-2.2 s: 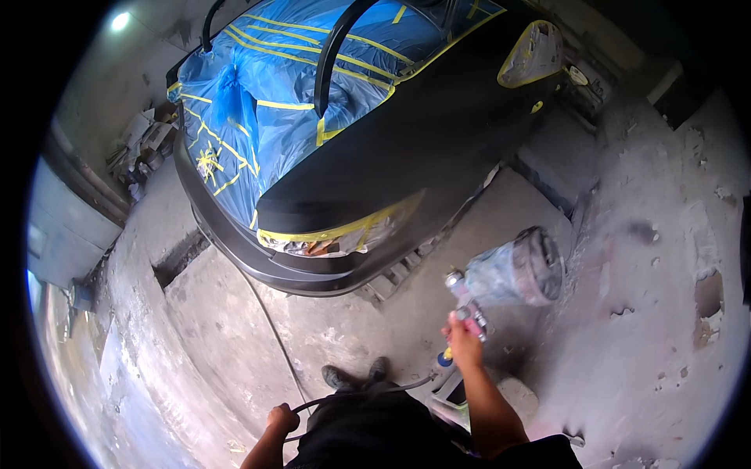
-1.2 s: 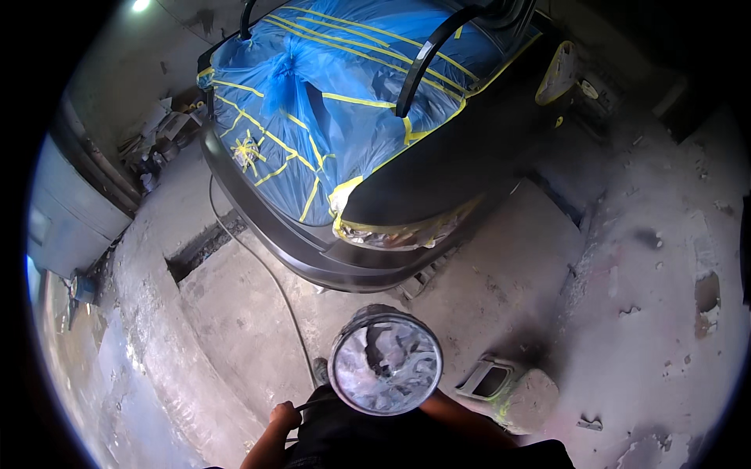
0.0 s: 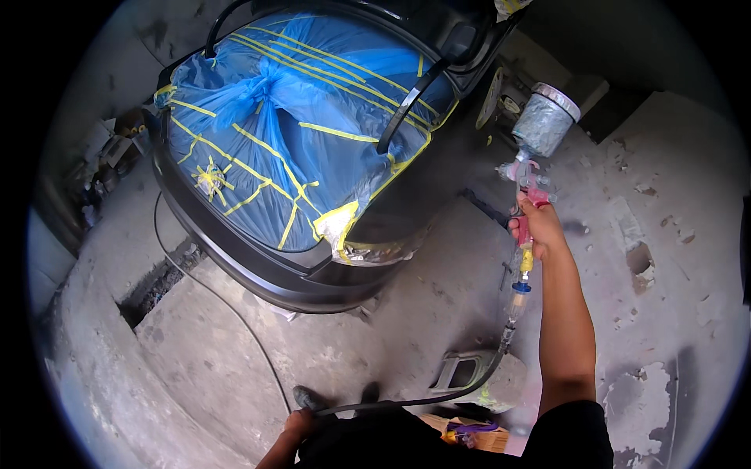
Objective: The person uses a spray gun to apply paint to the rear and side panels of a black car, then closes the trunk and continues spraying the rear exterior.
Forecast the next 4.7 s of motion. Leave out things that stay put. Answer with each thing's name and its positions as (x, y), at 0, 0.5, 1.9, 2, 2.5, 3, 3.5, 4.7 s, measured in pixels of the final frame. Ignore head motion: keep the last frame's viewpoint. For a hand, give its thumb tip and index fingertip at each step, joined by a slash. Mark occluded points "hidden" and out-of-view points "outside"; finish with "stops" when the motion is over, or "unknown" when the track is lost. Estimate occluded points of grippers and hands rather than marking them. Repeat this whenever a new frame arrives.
paint spray gun with cup: (529, 158) (493, 194) (470, 327) (467, 324) (459, 313) (337, 315) (201, 374) (97, 325)
long air hose: (334, 409) (340, 416) (340, 351) (343, 354) (353, 368) (280, 371) (123, 287) (142, 322)
left hand: (318, 418)/(308, 417) (318, 423)/(302, 422) (320, 412)/(313, 409) (332, 409)/(325, 409) (383, 374)/(370, 377) (316, 401)/(307, 390) (241, 409)/(199, 386) (88, 355)/(66, 325)
right hand: (520, 193)/(517, 207) (496, 233)/(485, 238) (469, 350)/(466, 343) (464, 350)/(461, 344) (455, 354)/(451, 350) (355, 374)/(353, 348) (253, 398)/(242, 365) (136, 374)/(131, 354)

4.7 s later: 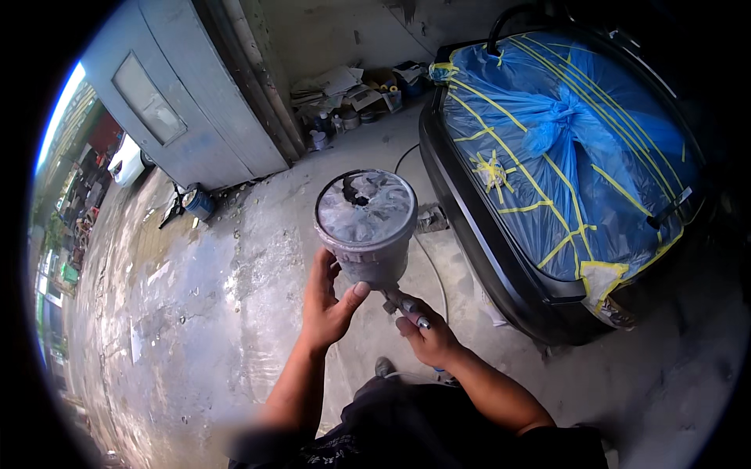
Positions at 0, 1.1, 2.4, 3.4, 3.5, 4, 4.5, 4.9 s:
paint spray gun with cup: (373, 256) (480, 264) (426, 348) (476, 407) (487, 412) (537, 424) (535, 412) (514, 417)
black car trunk lid: (657, 41) (657, 41) (657, 41) (657, 41) (657, 41) (657, 41) (661, 26) (655, 28)
long air hose: (439, 281) (399, 206) (403, 206) (398, 219) (408, 225) hidden hidden hidden
left hand: (366, 284)/(339, 240) (401, 275)/(407, 256) (346, 262)/(378, 257) (432, 350)/(458, 346) (446, 349)/(472, 348) (572, 22)/(571, 29) unknown
right hand: (398, 320)/(399, 299) (446, 306)/(444, 301) (370, 311)/(386, 317) (420, 386)/(434, 375) (436, 382)/(435, 385) (498, 372)/(497, 374) (503, 356)/(510, 357) (485, 361)/(489, 362)

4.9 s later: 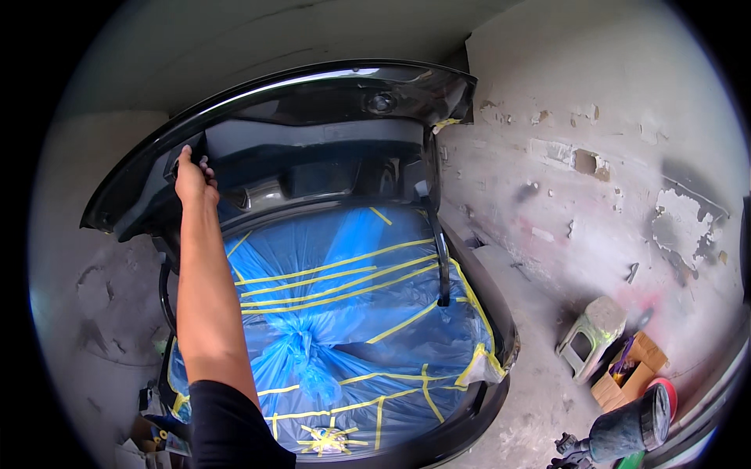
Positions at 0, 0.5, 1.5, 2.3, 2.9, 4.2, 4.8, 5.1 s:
paint spray gun with cup: (604, 440) (625, 455) outside outside (594, 459) (312, 264) (411, 223) (398, 227)
black car trunk lid: (287, 147) (279, 251) (258, 271) (318, 385) (321, 392) (313, 400) (316, 403) (315, 405)
left hand: (188, 146)/(202, 155) (209, 375)/(232, 369) (188, 299)/(175, 312) (331, 464)/(306, 449) (336, 463)/(313, 448) outside/(320, 453) stops
right hand: outside outside outside outside outside (328, 294)/(341, 312) (416, 245)/(423, 257) (404, 249)/(413, 261)

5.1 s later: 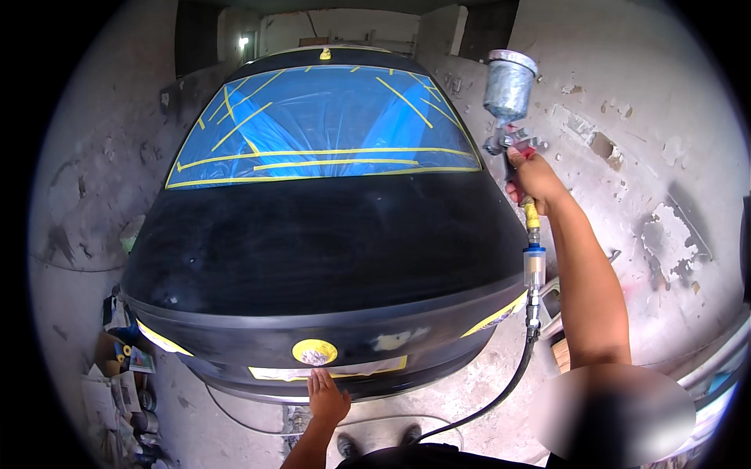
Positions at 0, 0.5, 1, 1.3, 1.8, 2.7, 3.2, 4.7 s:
paint spray gun with cup: (508, 125) (479, 122) (561, 149) (566, 158) (382, 112) (189, 119) (132, 131) (143, 150)
black car trunk lid: (323, 307) (324, 308) (331, 313) (332, 312) (322, 299) (281, 289) (276, 291) (268, 290)
long air hose: (487, 408) (503, 410) (522, 377) (526, 388) (436, 445) (292, 424) (226, 375) (251, 410)
right hand: (510, 147)/(509, 161) (490, 148)/(484, 165) (558, 165)/(556, 175) (564, 179)/(563, 193) (389, 147)/(392, 170) (195, 146)/(202, 151) (128, 157)/(136, 155) (143, 174)/(152, 175)

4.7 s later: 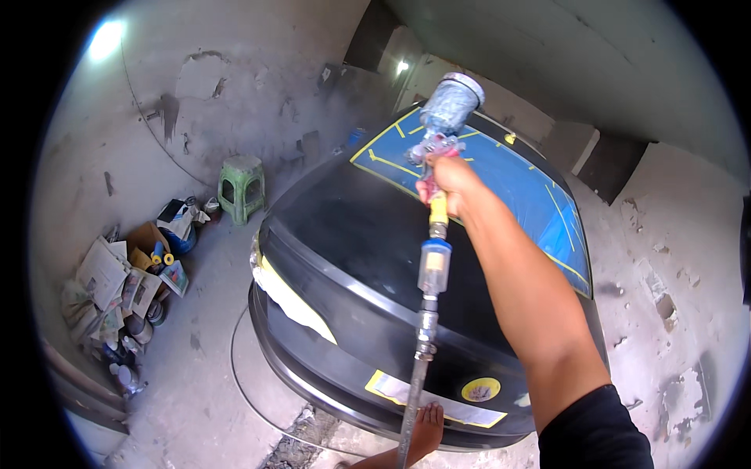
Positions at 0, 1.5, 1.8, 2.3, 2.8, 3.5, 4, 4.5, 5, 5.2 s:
paint spray gun with cup: (440, 135) (590, 244) (604, 263) (663, 327) (644, 311) (665, 337) (658, 339) (673, 360) (647, 329) (640, 314)
black car trunk lid: (417, 317) (444, 342) (442, 344) (454, 354) (454, 353) (453, 360) (453, 357) (454, 359) (456, 351) (458, 350)
long air hose: (408, 422) outside outside outside outside outside (631, 462) outside outside outside
left hand: (438, 424)/(439, 407) (434, 426)/(435, 406) (429, 427)/(432, 405) (420, 429)/(426, 404) (415, 429)/(422, 403) (414, 431)/(418, 403) (409, 430)/(414, 401) (410, 430)/(418, 402) (420, 429)/(424, 402) (426, 430)/(430, 403)
right hand: (428, 156)/(426, 161) (594, 284)/(583, 299) (605, 297)/(593, 311) (656, 343)/(653, 350) (641, 334)/(635, 343) (659, 348)/(654, 357) (661, 362)/(650, 368) (665, 375)/(661, 382) (645, 356)/(636, 366) (639, 344)/(625, 359)

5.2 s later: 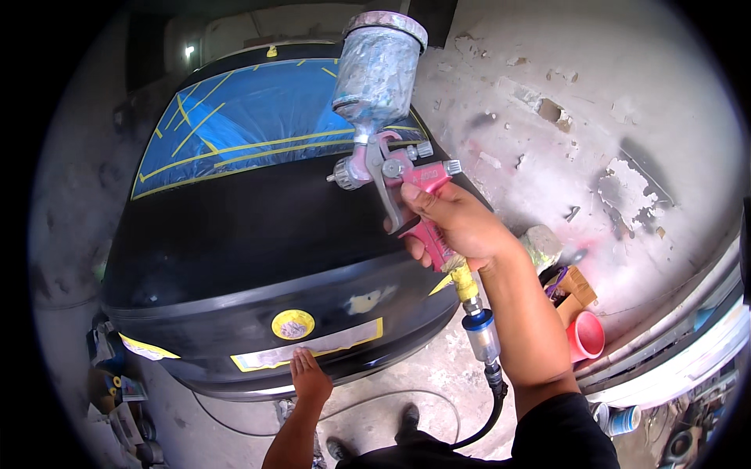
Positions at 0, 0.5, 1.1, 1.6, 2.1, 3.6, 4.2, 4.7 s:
paint spray gun with cup: (378, 138) (581, 186) (438, 157) (121, 194) (358, 145) (85, 209) (89, 220) (60, 244)
black car trunk lid: (293, 285) (302, 284) (287, 276) (273, 281) (277, 279) (256, 277) (246, 275) (246, 272)
long air hose: (481, 433) (537, 411) (494, 446) outside (186, 441) (194, 453) (144, 444) (128, 440)
left hand: (323, 374)/(303, 349) (317, 373)/(299, 350) (322, 369)/(304, 347) (329, 366)/(312, 346) (334, 363)/(320, 345) (341, 360)/(329, 345) (333, 358)/(321, 344) (338, 357)/(327, 343)
right hand: (410, 180)/(402, 213) (581, 211)/(580, 223) (458, 211)/(464, 219) (145, 241)/(161, 261) (380, 214)/(397, 224) (98, 228)/(110, 243) (98, 262)/(116, 270) (72, 261)/(84, 273)

